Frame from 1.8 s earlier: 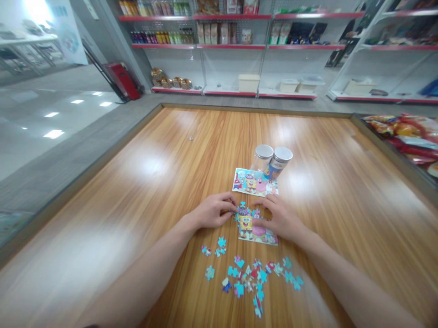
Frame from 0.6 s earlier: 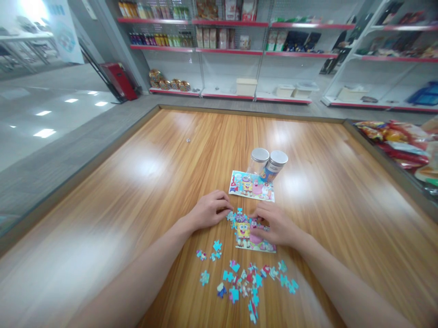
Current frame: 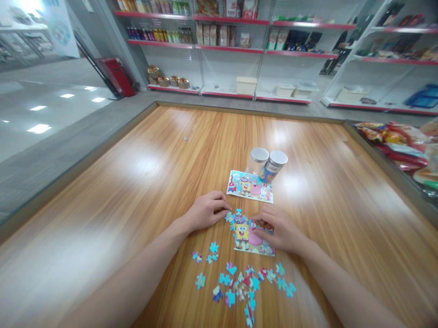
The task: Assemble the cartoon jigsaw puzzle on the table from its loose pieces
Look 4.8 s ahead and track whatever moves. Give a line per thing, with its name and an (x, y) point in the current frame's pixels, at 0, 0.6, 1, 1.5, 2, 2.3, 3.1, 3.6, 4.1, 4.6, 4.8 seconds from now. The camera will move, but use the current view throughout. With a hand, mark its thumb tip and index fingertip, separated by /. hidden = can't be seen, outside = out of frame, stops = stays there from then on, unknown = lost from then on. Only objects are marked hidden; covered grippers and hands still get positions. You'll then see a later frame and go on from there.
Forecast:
small turquoise jigsaw piece: (212, 258) (212, 258) (212, 258) (210, 257) (221, 253) (221, 251) (237, 221) (234, 209) stops
left hand: (227, 211)/(230, 211) (229, 219)/(232, 216) (227, 221)/(232, 219) (228, 221)/(232, 219) (228, 221)/(234, 216) (224, 218)/(232, 214) (238, 227)/(241, 221) (232, 212)/(237, 203) (230, 210)/(232, 207) stops
right hand: (255, 231)/(252, 223) (254, 233)/(251, 227) (241, 244)/(238, 237) (225, 276)/(216, 258) (222, 261)/(221, 247) (222, 256)/(225, 248) (241, 222)/(238, 225) (238, 208)/(237, 207) (239, 208)/(234, 205) (238, 210)/(236, 208) (238, 209)/(236, 209)

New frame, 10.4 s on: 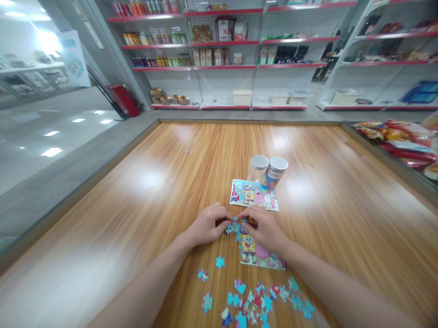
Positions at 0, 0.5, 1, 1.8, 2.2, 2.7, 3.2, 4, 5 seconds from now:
left hand: (230, 222)/(233, 224) (228, 231)/(235, 222) (224, 234)/(232, 225) (228, 236)/(231, 227) (232, 239)/(232, 232) (234, 242)/(235, 230) (233, 240)/(237, 229) (231, 235)/(234, 230) (230, 238)/(235, 239)

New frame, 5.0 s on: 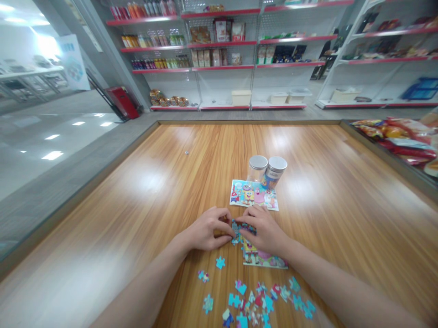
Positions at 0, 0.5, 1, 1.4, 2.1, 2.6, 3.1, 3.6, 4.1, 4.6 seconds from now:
left hand: (231, 239)/(235, 239) (230, 239)/(235, 242) (234, 243)/(238, 240) (234, 243)/(240, 233) (235, 243)/(242, 226) stops
right hand: (241, 230)/(235, 222) (245, 228)/(235, 221) (251, 222)/(236, 216) (251, 221)/(237, 217) (252, 216)/(239, 216) stops

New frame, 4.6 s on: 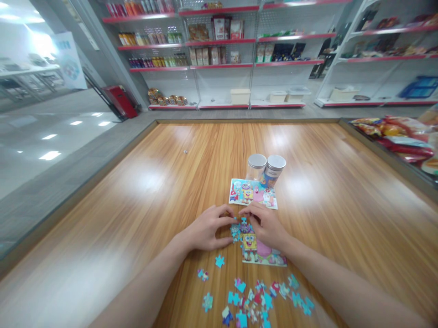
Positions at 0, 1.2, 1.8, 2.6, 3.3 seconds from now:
left hand: (233, 241)/(241, 225) (234, 244)/(241, 223) (235, 243)/(237, 231) (233, 236)/(237, 222) (234, 232)/(240, 219)
right hand: (251, 216)/(239, 216) (251, 217)/(239, 216) (250, 218)/(239, 216) (274, 218)/(268, 217) (266, 229)/(261, 224)

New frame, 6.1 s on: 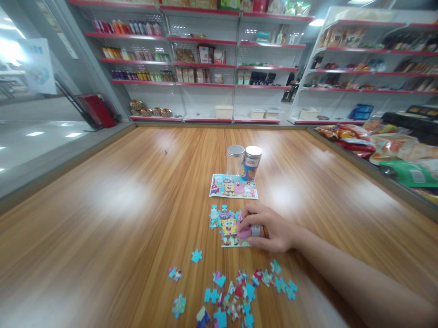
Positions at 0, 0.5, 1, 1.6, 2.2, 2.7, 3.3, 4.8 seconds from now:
pink and blue jigsaw piece: hidden hidden hidden (236, 253) (236, 258) (231, 275) stops
right hand: (251, 243)/(241, 235) (251, 243)/(241, 235) (247, 241)/(247, 241) (242, 256)/(243, 254) (242, 258)/(239, 260) (244, 275)/(238, 277) (241, 260)/(238, 265) outside/(252, 303)

